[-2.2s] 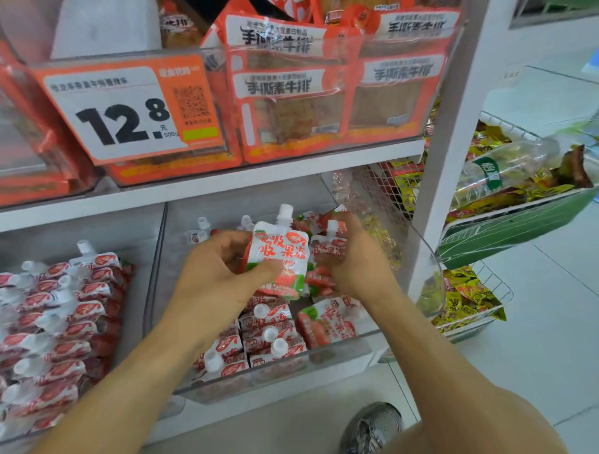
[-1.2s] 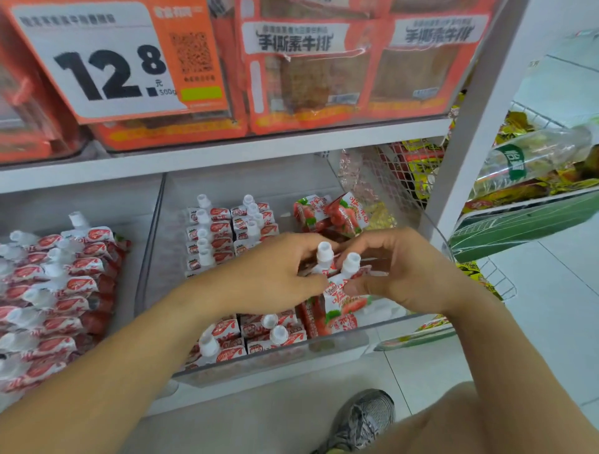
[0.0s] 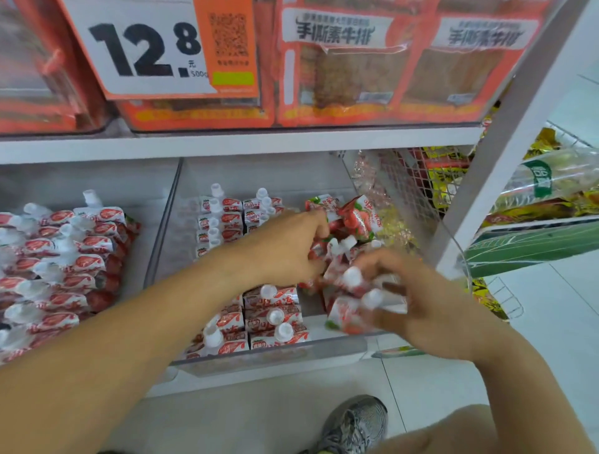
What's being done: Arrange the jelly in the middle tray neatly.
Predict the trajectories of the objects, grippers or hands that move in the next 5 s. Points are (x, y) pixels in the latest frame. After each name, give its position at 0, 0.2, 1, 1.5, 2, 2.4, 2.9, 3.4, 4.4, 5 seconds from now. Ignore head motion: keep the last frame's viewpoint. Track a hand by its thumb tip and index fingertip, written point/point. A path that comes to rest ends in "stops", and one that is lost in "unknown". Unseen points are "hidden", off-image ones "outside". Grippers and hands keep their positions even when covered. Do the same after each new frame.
red and white jelly pouch: (360, 314) (346, 328) stops
red and white jelly pouch: (344, 281) (339, 290) (349, 296) (338, 311) stops
red and white jelly pouch: hidden hidden hidden (323, 290) (325, 291) (328, 292) (336, 265) (358, 286) (320, 290) (324, 289)
red and white jelly pouch: (326, 251) (338, 252) (312, 249) stops
red and white jelly pouch: hidden hidden hidden hidden hidden (349, 255) (359, 224) (353, 255) stops
left hand: (327, 267)/(326, 238) (324, 308)/(342, 261) (357, 291)/(332, 291) (351, 295)/(343, 284) (319, 353)/(309, 346) (337, 291)/(327, 272) (327, 282)/(332, 253) (341, 296)/(351, 283) (313, 263)/(309, 242) (284, 297)/(269, 267)
right hand: (356, 309)/(349, 279) (374, 262)/(366, 252) (362, 275)/(378, 264) (369, 286)/(378, 257) (372, 289)/(352, 266) (364, 245)/(356, 246) (378, 218)/(368, 221) (360, 283)/(363, 283) (326, 276)/(321, 271) (326, 217)/(336, 211)

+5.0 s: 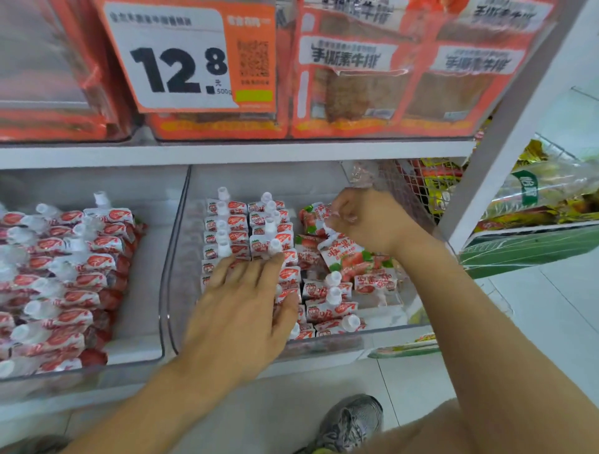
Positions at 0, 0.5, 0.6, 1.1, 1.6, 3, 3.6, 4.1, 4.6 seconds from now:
red and white jelly pouch: (309, 255) (309, 255) (309, 255) (309, 250) (323, 224) (333, 270) (333, 269) (323, 271) (323, 271)
red and white jelly pouch: hidden hidden hidden hidden hidden (361, 239) (356, 227) (319, 256) (325, 252)
left hand: (290, 295)/(275, 267) (283, 297)/(271, 271) (283, 297)/(273, 270) (285, 295)/(275, 270) (283, 296)/(274, 272) (357, 279)/(319, 271) (353, 279)/(324, 275) (342, 292)/(318, 215) (342, 293)/(339, 234)
right hand: (328, 221)/(337, 215) (312, 223)/(326, 220) (311, 251)/(304, 235) (326, 254)/(298, 231) (321, 242)/(319, 210) (358, 259)/(352, 260) (355, 236)/(358, 220) (331, 260)/(311, 257) (319, 223)/(336, 207)

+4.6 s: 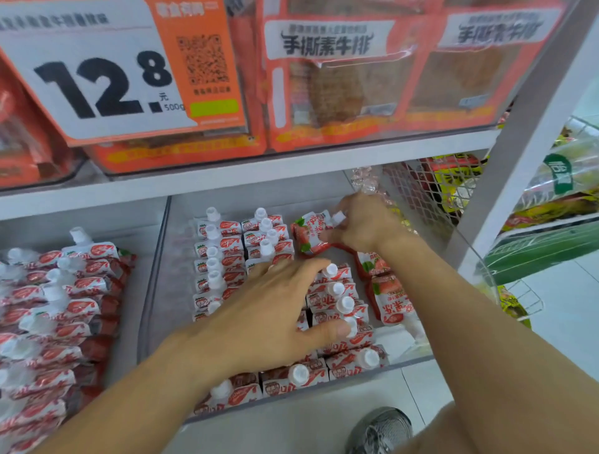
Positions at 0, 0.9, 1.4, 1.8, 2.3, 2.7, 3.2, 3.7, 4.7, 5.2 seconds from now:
red and white jelly pouch: (314, 231) (328, 261) (327, 264) (325, 263) (318, 261) stops
red and white jelly pouch: hidden (347, 230) (343, 232) (329, 219) (316, 232) (310, 242) (313, 234) (313, 239) stops
red and white jelly pouch: (373, 263) (373, 263) (373, 263) (373, 263) (373, 263) (373, 263) (367, 271) (357, 217) (308, 231) (310, 232)
red and white jelly pouch: (392, 299) (392, 299) (392, 299) (392, 299) (392, 299) (392, 299) (392, 299) (392, 299) (392, 299) (395, 315)
left hand: (356, 328)/(344, 253) (342, 337)/(339, 241) (346, 338)/(338, 242) (348, 335)/(338, 240) (327, 316)/(305, 250) (317, 303)/(303, 250) (324, 270)/(313, 212) (318, 271)/(309, 223) (319, 251)/(316, 209) (319, 256)/(318, 211)
right hand: (321, 235)/(338, 214) (366, 229)/(355, 202) (340, 242)/(363, 234) (328, 242)/(340, 198) (313, 237)/(310, 228) (314, 248)/(299, 245) (360, 292)/(355, 241) (348, 237)/(370, 193) (340, 230)/(324, 208) (406, 308)/(383, 286)

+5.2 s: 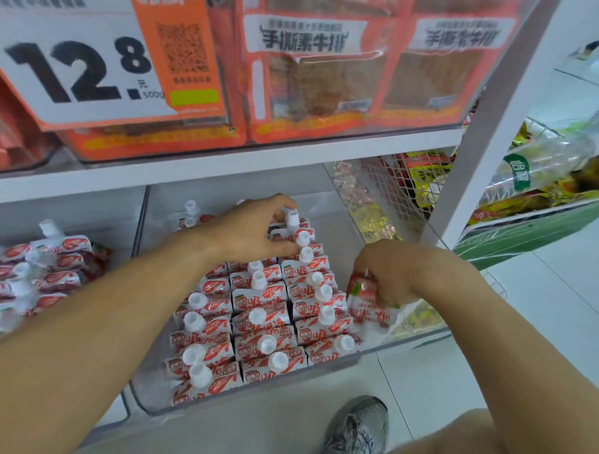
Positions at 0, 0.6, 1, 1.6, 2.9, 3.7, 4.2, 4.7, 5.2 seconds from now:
red and white jelly pouch: (332, 349) (332, 349) (332, 349) (332, 349) (332, 349) (332, 349) (349, 338) (357, 338) (356, 340)
red and white jelly pouch: (324, 327) (324, 327) (324, 327) (324, 327) (324, 327) (321, 322) (338, 315) (350, 317) (353, 317)
red and white jelly pouch: (319, 305) (319, 305) (319, 305) (319, 305) (319, 305) (313, 305) (329, 300) (346, 300) (346, 297)
red and white jelly pouch: (312, 286) (312, 286) (312, 286) (312, 286) (312, 286) (307, 286) (326, 283) (345, 283) (341, 279)
red and white jelly pouch: (305, 267) (305, 267) (305, 267) (305, 267) (305, 267) (305, 267) (305, 267) (305, 267) (324, 260)
red and white jelly pouch: (369, 300) (316, 191) (303, 207) (280, 211) stops
left hand: (300, 248)/(299, 205) (298, 243)/(299, 209) (289, 238)/(278, 211) (253, 291)/(237, 262) (179, 287)/(154, 233) (186, 300)/(165, 245) (342, 346)/(310, 320) (385, 374)/(341, 313) (334, 275)/(338, 262)
right hand: (382, 297)/(361, 278) (310, 206)/(325, 183) (307, 216)/(314, 193) (296, 203)/(288, 216) (287, 197)/(283, 221) (291, 343)/(295, 255) (332, 331)/(323, 264) (368, 331)/(348, 292) (345, 262)/(337, 245)

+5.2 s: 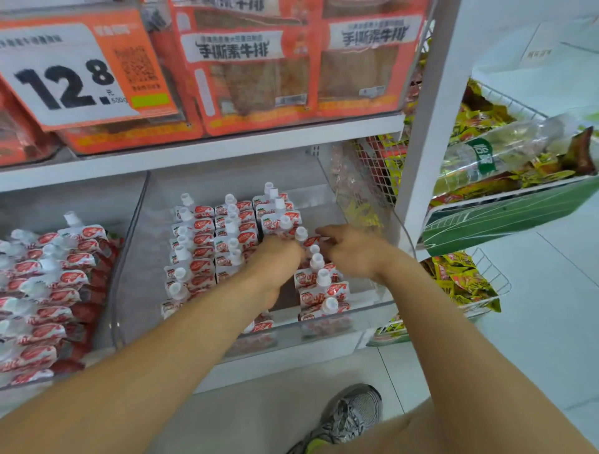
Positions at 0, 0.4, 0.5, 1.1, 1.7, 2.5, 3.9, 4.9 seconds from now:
red and white jelly pouch: (324, 293) (324, 293) (324, 293) (324, 293) (324, 293) (324, 293) (324, 293) (365, 274)
red and white jelly pouch: (317, 276) (317, 276) (317, 276) (317, 276) (317, 276) (317, 276) (317, 276) (360, 257)
red and white jelly pouch: (314, 259) (311, 260) (345, 232) stops
red and white jelly pouch: (304, 244) (304, 244) (306, 245) (314, 245) (308, 244) (323, 243) (340, 222) (340, 222)
red and white jelly pouch: (284, 231) (301, 228) (301, 231) hidden hidden (321, 227) (339, 226) (334, 209)
red and white jelly pouch: (281, 220) (281, 220) (281, 220) (296, 209) (295, 214) (311, 211) (336, 210) (329, 199)
red and white jelly pouch: (270, 199) (270, 199) (270, 199) (270, 199) (286, 201) (304, 201) (323, 191) (323, 191)
left hand: (306, 255)/(313, 244) (291, 262)/(300, 248) (294, 248)/(287, 235) (303, 199)/(260, 206) (303, 198)/(275, 200) (310, 186)/(295, 200) (331, 188)/(330, 203) (362, 275)/(370, 267)
right hand: (320, 244)/(317, 231) (319, 231)/(313, 228) (315, 224)/(318, 211) (311, 194)/(310, 192) (305, 195)/(307, 189) (321, 191)/(324, 188) (399, 263)/(393, 239) (402, 271)/(396, 253)

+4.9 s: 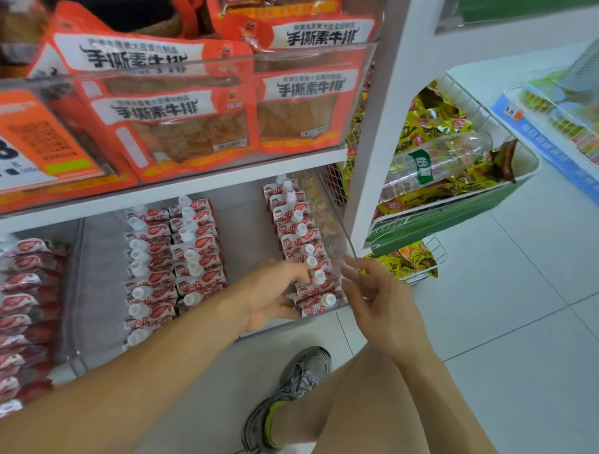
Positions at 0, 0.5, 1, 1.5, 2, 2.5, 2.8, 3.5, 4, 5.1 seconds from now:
red and white jelly pouch: (314, 287) (304, 279) stops
red and white jelly pouch: (311, 269) (298, 264) stops
red and white jelly pouch: (216, 339) (216, 339) (216, 332) (238, 328) (224, 333) stops
red and white jelly pouch: hidden hidden (211, 314) (231, 309) (224, 314) stops
red and white jelly pouch: hidden hidden hidden (217, 294) (221, 294) (224, 294) (224, 294) (224, 294) (224, 294) (230, 295)
red and white jelly pouch: hidden hidden (195, 282) (195, 282) (211, 275) (225, 271) stops
red and white jelly pouch: hidden hidden (192, 267) (192, 267) (192, 267) (215, 257) (219, 254) (229, 254) stops
red and white jelly pouch: hidden hidden (171, 257) (171, 257) (171, 257) (171, 257) (193, 242) (216, 236) (223, 235) (211, 240)
red and white jelly pouch: (185, 223) (185, 223) (185, 223) (185, 223) (185, 223) (185, 223) (185, 223) (208, 213) (214, 211) (204, 214)
red and white jelly pouch: (189, 207) (189, 207) (189, 207) (189, 207) (189, 207) (189, 207) (189, 207) (192, 206) (213, 201) (200, 203)
left hand: (313, 286)/(320, 275) (272, 287)/(275, 276) (211, 339)/(190, 325) (227, 327)/(211, 298) (210, 264)/(179, 259) (218, 252)/(186, 250) (214, 231)/(220, 233) (210, 207)/(181, 213) (218, 202)/(214, 199) (230, 286)/(227, 287)
right hand: (347, 280)/(342, 265) (359, 274)/(362, 251) (201, 333)/(184, 261) (217, 308)/(222, 248) (226, 264)/(236, 235) (232, 262)/(228, 249) (230, 240)/(223, 229) (228, 216)/(233, 202) (223, 209)/(232, 193) (220, 272)/(225, 256)

